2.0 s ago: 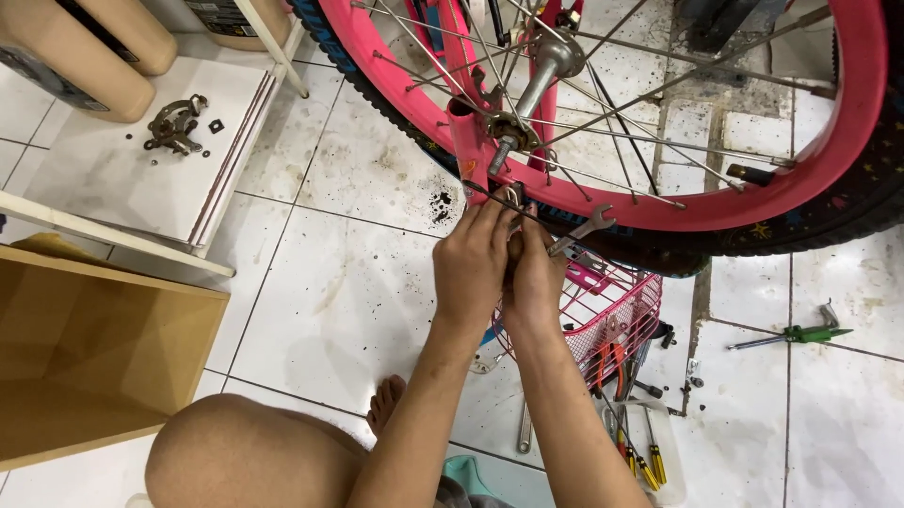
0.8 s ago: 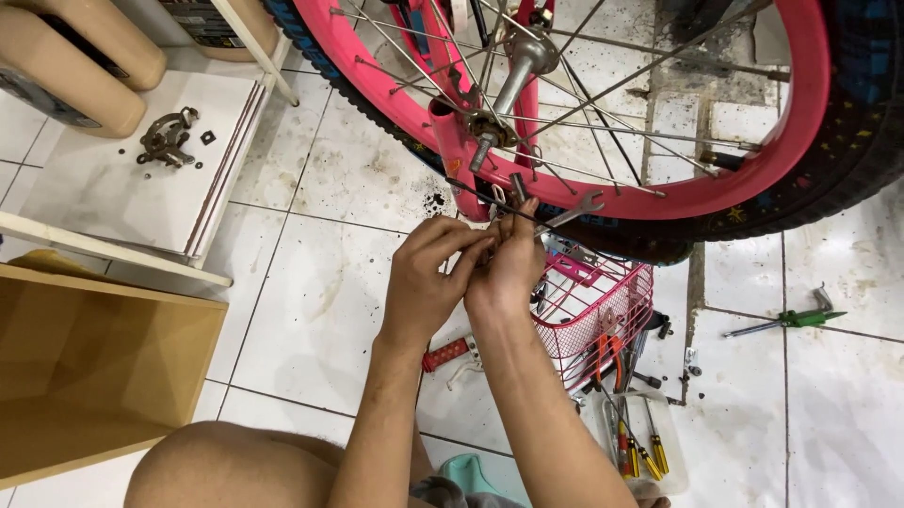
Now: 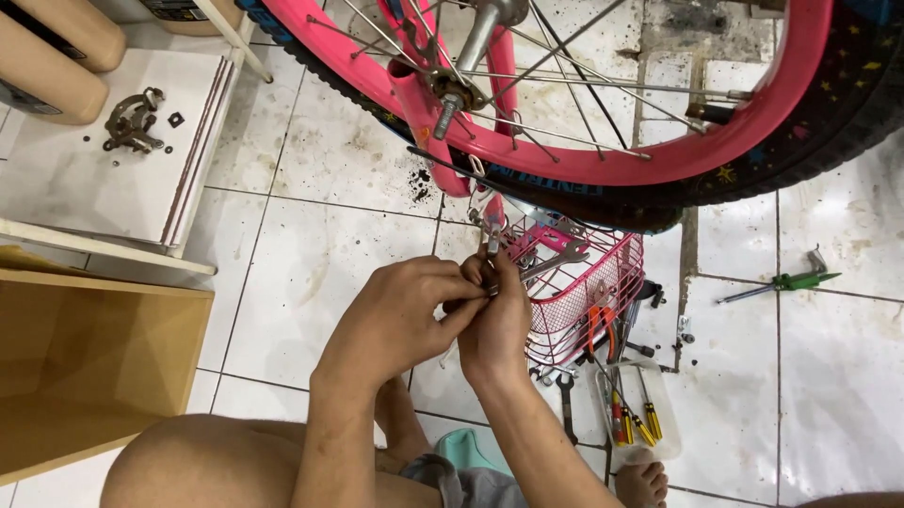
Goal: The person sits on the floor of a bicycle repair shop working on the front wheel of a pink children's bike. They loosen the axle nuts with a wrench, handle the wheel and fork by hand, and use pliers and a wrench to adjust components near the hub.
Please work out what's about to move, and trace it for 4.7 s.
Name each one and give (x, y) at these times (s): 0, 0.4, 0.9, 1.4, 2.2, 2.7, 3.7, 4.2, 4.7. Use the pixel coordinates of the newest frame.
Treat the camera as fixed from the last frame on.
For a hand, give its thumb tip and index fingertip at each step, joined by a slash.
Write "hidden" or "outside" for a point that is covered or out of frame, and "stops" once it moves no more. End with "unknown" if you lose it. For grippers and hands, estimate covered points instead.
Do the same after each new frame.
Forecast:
small silver wrench: (551, 264) (571, 299) (673, 347) (689, 363) (699, 335) (713, 294) (712, 293) (746, 321) (739, 316)
small metal axle fitting: (493, 243) (510, 275) (594, 316) (654, 401) (624, 354) (630, 341) (641, 348) hidden hidden
left hand: (473, 304)/(477, 302) (515, 289)/(501, 282) (618, 332)/(603, 316) (671, 416)/(654, 402) (638, 361)/(620, 358) (645, 343)/(629, 347) (657, 344)/(632, 348) (699, 290)/(690, 277) (684, 267)/(693, 262)
right hand: (505, 252)/(484, 261) (522, 287)/(521, 320) (638, 322)/(613, 333) (674, 351)/(663, 357) (695, 327)/(675, 323) (704, 287)/(680, 290) (705, 280)/(676, 280) (741, 312)/(716, 304) (734, 310)/(711, 304)

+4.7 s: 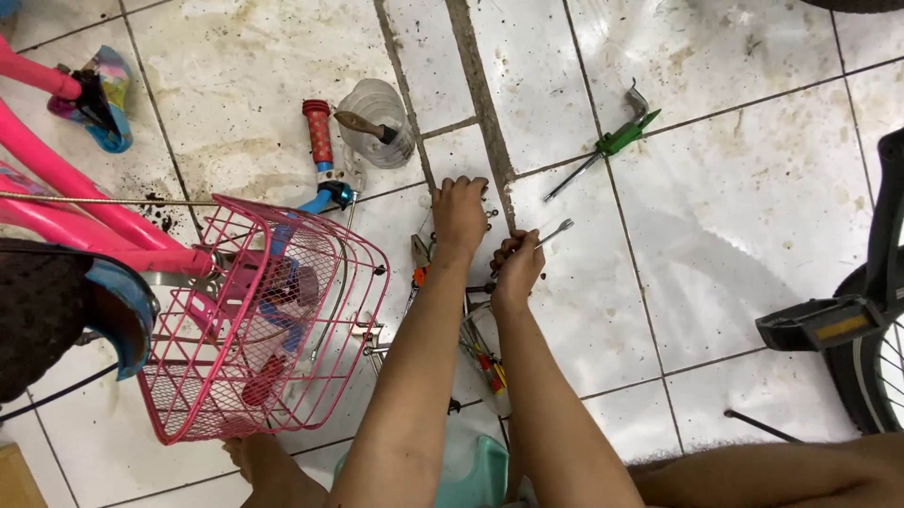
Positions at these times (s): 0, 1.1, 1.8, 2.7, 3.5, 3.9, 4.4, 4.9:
pink bicycle wheel with black tire: (40, 317) (40, 317) (40, 317) outside outside outside hidden hidden
small silver wrench: (541, 243) hidden (364, 401) (321, 472) stops
left hand: (476, 198)/(486, 184) (427, 389)/(402, 343) outside/(23, 496) unknown
right hand: (539, 232)/(514, 235) (427, 337)/(417, 337) (372, 377)/(376, 372) unknown

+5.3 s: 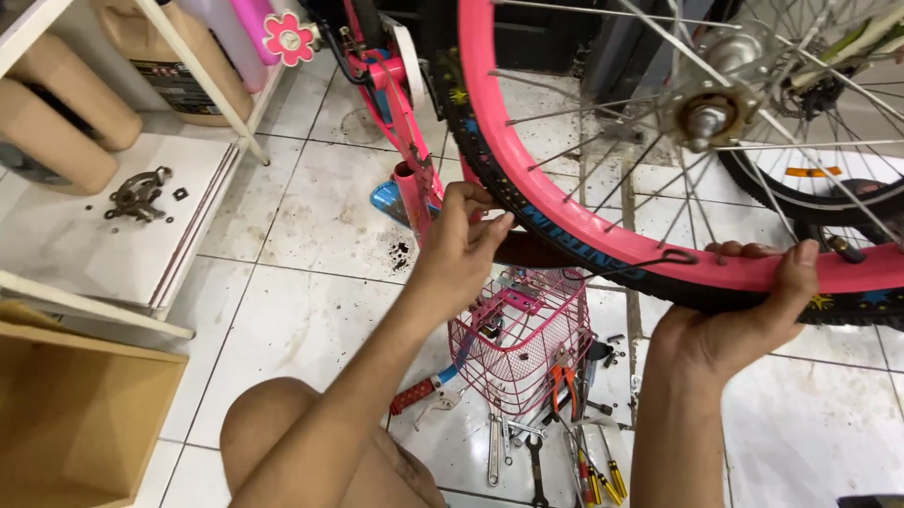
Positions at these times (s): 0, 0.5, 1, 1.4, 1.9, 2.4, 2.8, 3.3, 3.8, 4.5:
pink bicycle wheel with black tire: (723, 92) (752, 93) (718, 102) (744, 72) (552, 49) (476, 56) (460, 92) (462, 112) (455, 114) (469, 119)
black wire fender stay: hidden hidden hidden hidden hidden (480, 208) (455, 206) (433, 214) stops
left hand: (504, 218)/(488, 199) (474, 202)/(473, 186) (500, 212)/(475, 127) (510, 223)/(469, 116) (510, 232)/(496, 127) (492, 221)/(521, 231) (464, 233)/(477, 222) (388, 156)/(385, 137) (412, 137)/(391, 115) (423, 147)/(409, 147)
right hand: (818, 258)/(788, 258) (810, 269)/(778, 268) (772, 246)/(744, 251) (748, 244)/(736, 245) (683, 216)/(726, 211) (605, 189)/(668, 180) (581, 199)/(646, 187) (573, 207)/(635, 196) (567, 207)/(631, 198) (589, 226)/(651, 223)

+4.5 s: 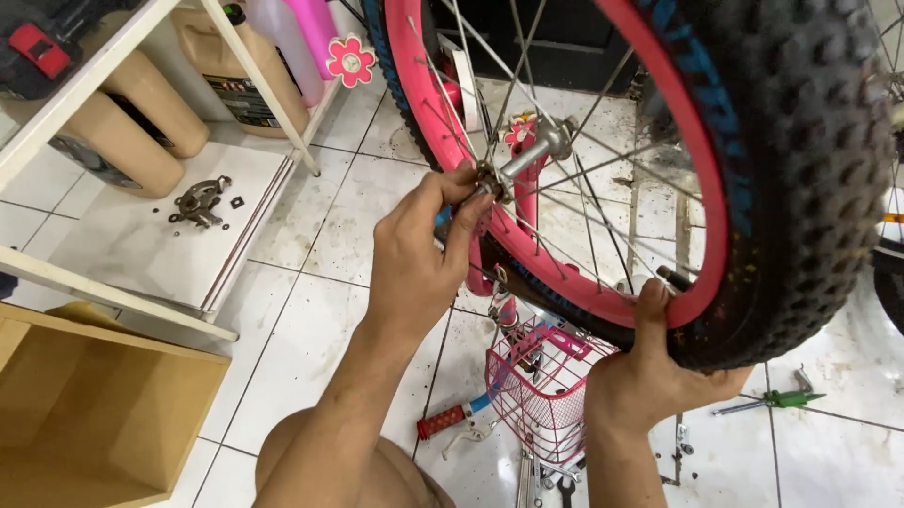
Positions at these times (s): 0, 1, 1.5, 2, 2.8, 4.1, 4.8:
left hand: (487, 202)/(472, 201) (505, 214)/(483, 188) (505, 208)/(487, 186) (503, 214)/(485, 184) (504, 214)/(490, 202) (496, 208)/(483, 181) (474, 200)/(478, 184)
right hand: (658, 290)/(733, 295) (665, 296)/(736, 298) (680, 298)/(747, 303) (675, 299)/(747, 303) (670, 282)/(727, 276) (652, 270)/(727, 264) (661, 262)/(723, 250)

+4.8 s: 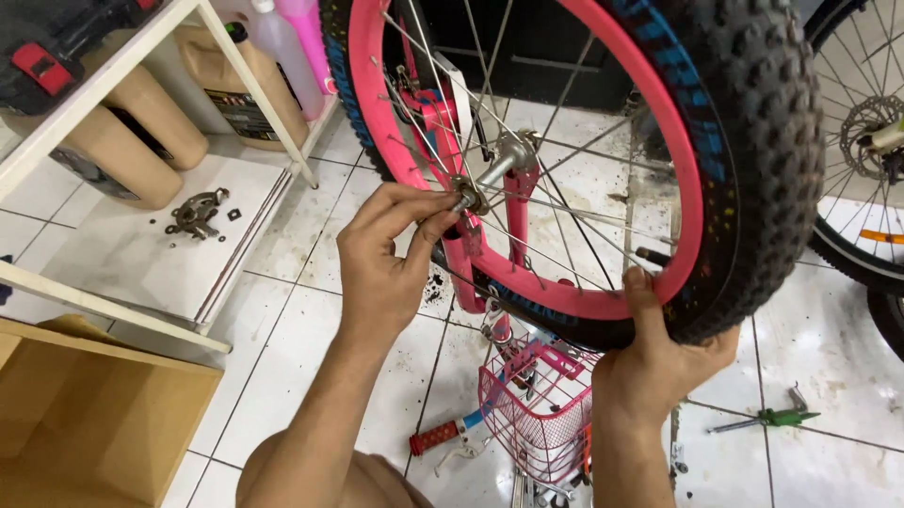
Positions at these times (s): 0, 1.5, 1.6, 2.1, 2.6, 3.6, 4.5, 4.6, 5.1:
pink bicycle wheel with black tire: (494, 172) (493, 194) (496, 194) (497, 193) (501, 189) (505, 193) (496, 190) (493, 193) (487, 198)
left hand: (450, 215)/(454, 200) (467, 257)/(448, 209) (473, 256)/(451, 211) (470, 253)/(462, 211) (480, 248)/(451, 192) (473, 256)/(474, 189) (466, 253)/(460, 180) (461, 252)/(462, 185) (459, 254)/(442, 234)
right hand: (638, 277)/(699, 266) (628, 301)/(662, 294) (629, 302)/(665, 295) (619, 310)/(660, 290) (624, 317)/(669, 292) (632, 330)/(685, 304) (608, 323)/(634, 296) (611, 319)/(636, 298) (663, 268)/(723, 245)

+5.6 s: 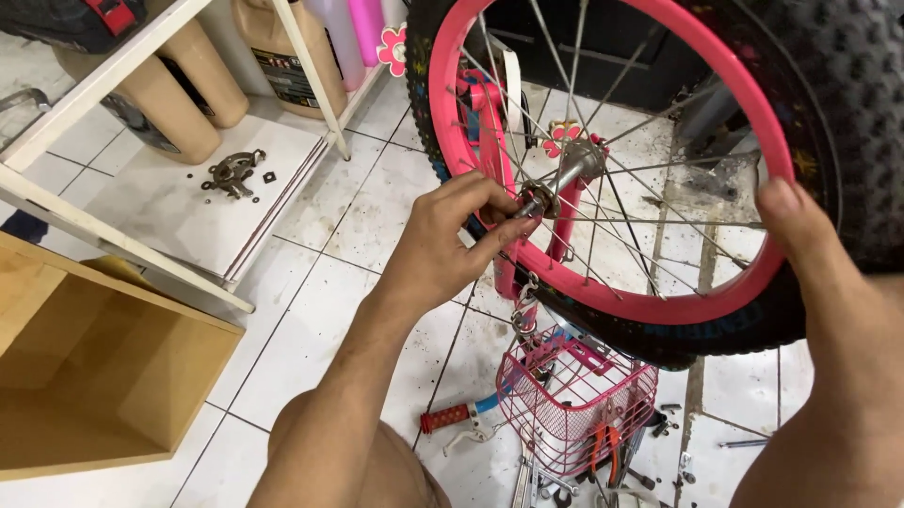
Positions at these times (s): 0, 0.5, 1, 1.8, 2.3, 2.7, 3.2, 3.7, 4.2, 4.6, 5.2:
left hand: (531, 232)/(518, 222) (537, 226)/(524, 217) (539, 225)/(525, 217) (541, 225)/(528, 218) (543, 220)/(528, 220) (541, 218)/(526, 217) (542, 229)/(527, 209) (534, 230)/(526, 213) (536, 213)/(524, 217) (520, 197)/(501, 219) (529, 198)/(524, 201)
right hand: (779, 195)/(782, 203) (686, 311)/(790, 286) (733, 308)/(886, 279) (810, 318)/(858, 290) (733, 329)/(883, 306) (694, 332)/(752, 306) (671, 325)/(731, 302) (662, 328)/(705, 304) (650, 328)/(692, 312) (703, 321)/(748, 298) (628, 333)/(674, 315)

